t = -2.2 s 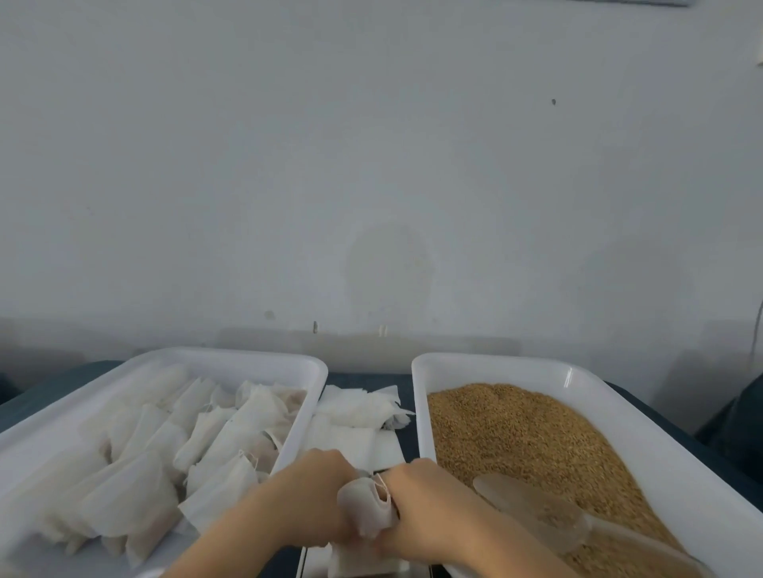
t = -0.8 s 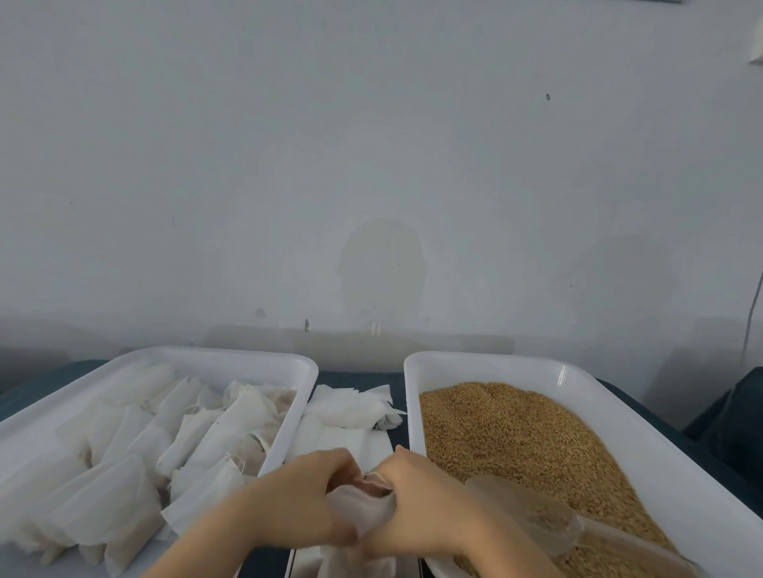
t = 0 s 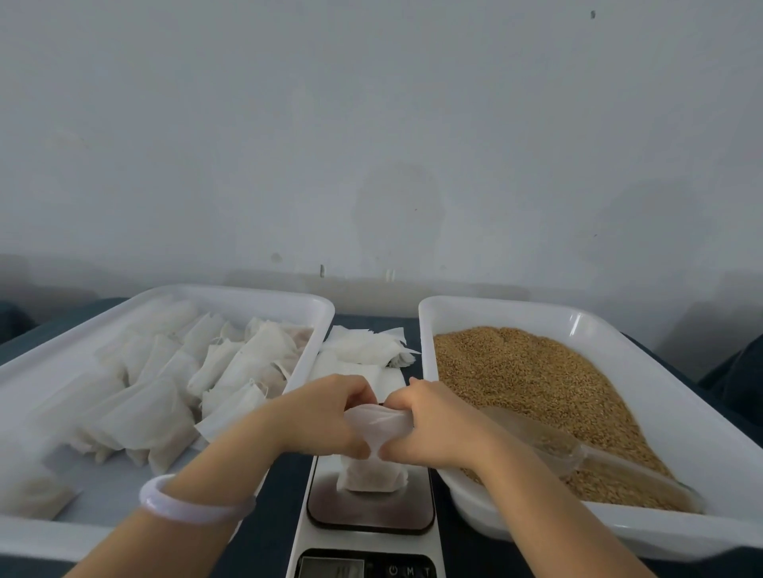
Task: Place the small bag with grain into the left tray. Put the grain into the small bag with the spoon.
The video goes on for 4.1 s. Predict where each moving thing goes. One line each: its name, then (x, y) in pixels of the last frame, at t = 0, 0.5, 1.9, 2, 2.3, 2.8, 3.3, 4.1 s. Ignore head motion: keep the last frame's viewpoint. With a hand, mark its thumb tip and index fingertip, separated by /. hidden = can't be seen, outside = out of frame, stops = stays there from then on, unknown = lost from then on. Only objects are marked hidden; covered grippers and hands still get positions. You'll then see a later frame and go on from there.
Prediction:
small white drawstring bag with grain: (376, 447) (372, 451) (372, 442) (372, 441) (372, 441) (373, 440) (371, 427) (458, 393)
left hand: (370, 448)/(378, 414) (361, 451)/(358, 447) (374, 438)/(386, 405) (375, 439)/(387, 405) (373, 436)/(387, 400) (367, 444)/(387, 389) (381, 411)/(378, 401) (471, 450)/(473, 432)
right hand: (386, 447)/(403, 443) (387, 441)/(404, 448) (365, 454)/(380, 436) (366, 454)/(383, 438) (366, 451)/(378, 430) (391, 409)/(380, 394) (371, 399)/(380, 392) (483, 333)/(480, 349)

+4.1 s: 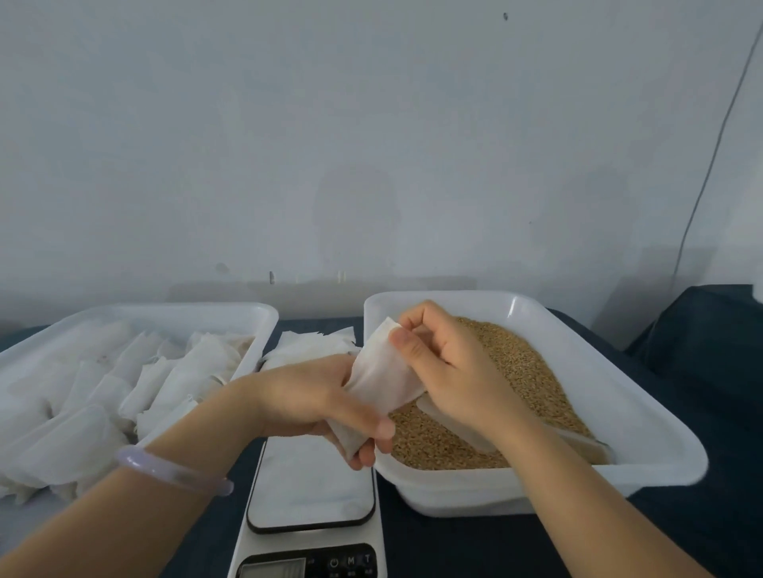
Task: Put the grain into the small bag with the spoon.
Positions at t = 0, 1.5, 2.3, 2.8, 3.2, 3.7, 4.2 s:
small white drawstring bag with grain: (378, 384) (414, 353) (416, 363) (422, 364) (429, 372) (431, 374) (426, 370)
clear plastic scoop: (536, 436) (509, 392) (515, 340) (502, 330) (502, 328) (494, 322) (489, 316)
left hand: (390, 436)/(400, 418) (416, 372)/(410, 362) (406, 368)/(398, 354) (442, 376)/(412, 367) (444, 375)/(419, 369) (462, 385)/(424, 366) (450, 380)/(425, 368)
right hand: (396, 324)/(396, 340) (531, 377)/(512, 363) (543, 330)/(526, 313) (526, 309)/(508, 294) (525, 303)/(505, 287) (514, 292)/(490, 276) (512, 286)/(489, 269)

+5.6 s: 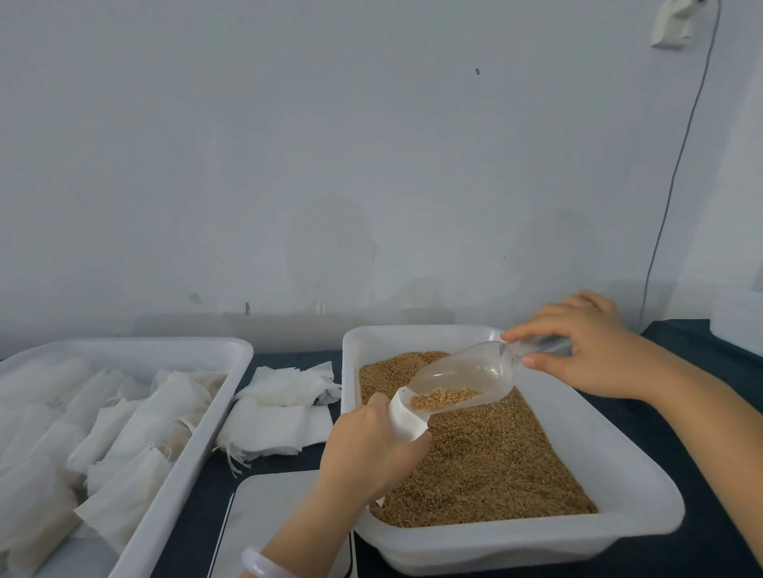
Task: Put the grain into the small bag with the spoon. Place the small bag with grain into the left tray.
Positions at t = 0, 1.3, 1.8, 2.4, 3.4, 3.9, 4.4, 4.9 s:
small white drawstring bag with grain: (405, 418) (393, 433) (346, 393) (280, 429) (279, 500) (279, 500) (280, 485) (281, 484)
clear plastic scoop: (485, 371) (491, 370) (474, 462) stops
left hand: (426, 422)/(395, 419) (410, 398)/(403, 415) (355, 342)/(388, 360) (285, 463)/(274, 453) (266, 505)/(244, 490) (272, 493)/(254, 482) (274, 481)/(251, 468) (274, 488)/(263, 469)
right hand: (512, 349)/(495, 333) (515, 370)/(503, 351) (425, 440)/(423, 411) (268, 447)/(306, 441) (284, 492)/(307, 498) (296, 484)/(303, 496) (271, 496)/(312, 466) (267, 516)/(306, 476)

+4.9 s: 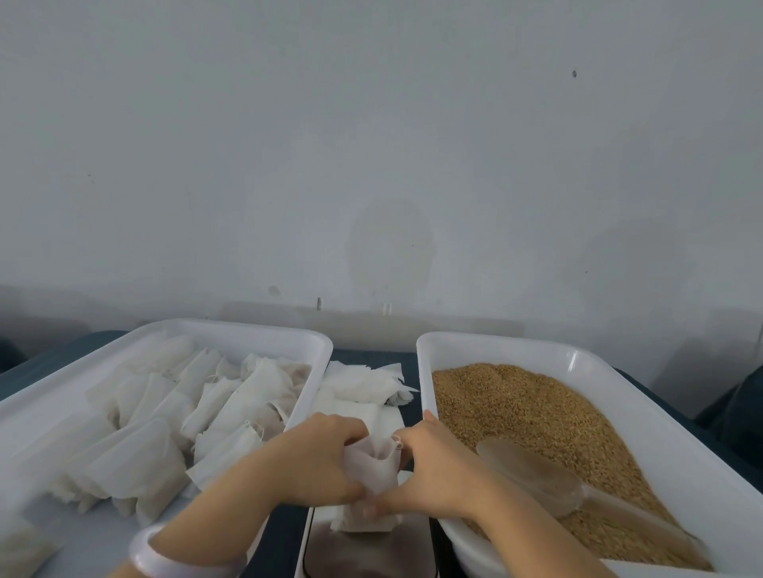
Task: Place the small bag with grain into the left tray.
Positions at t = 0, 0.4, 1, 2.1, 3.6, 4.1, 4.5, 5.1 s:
small white drawstring bag with grain: (371, 480) (368, 492) (369, 495) (370, 505) (364, 507) stops

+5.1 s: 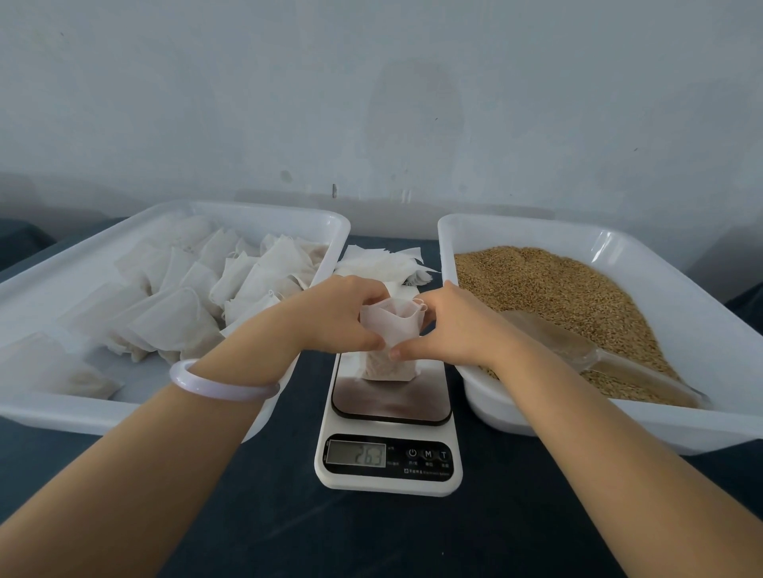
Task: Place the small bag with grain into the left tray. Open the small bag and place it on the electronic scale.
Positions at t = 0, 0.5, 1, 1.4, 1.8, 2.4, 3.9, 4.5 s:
small white drawstring bag with grain: (390, 338) (394, 317) (354, 289) (245, 250) (181, 318) (188, 314) stops
small white drawstring bag: hidden hidden hidden hidden hidden hidden (369, 299) (405, 274)
left hand: (379, 341)/(379, 323) (391, 315)/(390, 302) (367, 304)/(348, 305) (283, 281)/(259, 259) (196, 332)/(196, 346) (262, 259)/(254, 251) (364, 287)/(365, 289) (361, 288)/(366, 286)
right hand: (387, 356)/(404, 335) (388, 324)/(419, 326) (379, 299)/(375, 277) (285, 264)/(302, 269) (242, 308)/(243, 296) (343, 275)/(351, 261) (382, 298)/(375, 296) (425, 258)/(405, 253)

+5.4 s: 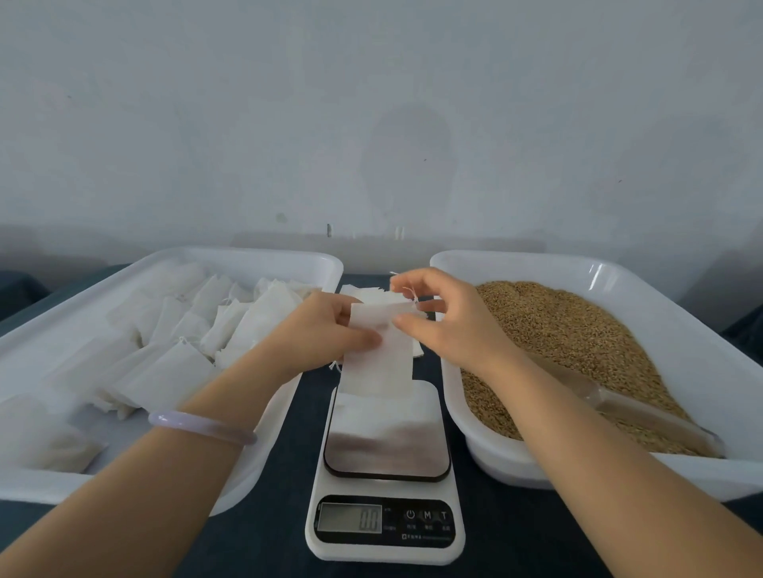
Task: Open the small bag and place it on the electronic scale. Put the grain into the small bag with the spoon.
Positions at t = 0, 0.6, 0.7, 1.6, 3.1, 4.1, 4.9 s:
clear plastic scoop: (587, 391) (587, 391) (587, 391) (587, 391) (587, 391) (587, 391) (571, 381)
left hand: (375, 339)/(376, 337) (392, 356)/(386, 363) (391, 350)/(381, 359) (400, 368)/(400, 361) (381, 369)/(404, 365) (403, 387)/(403, 374) (405, 358)/(405, 357)
right hand: (388, 318)/(385, 289) (400, 337)/(418, 331) (407, 339)/(427, 335) (409, 353)/(382, 338) (390, 338)/(397, 351) (498, 349)/(486, 337) (588, 381)/(572, 361)

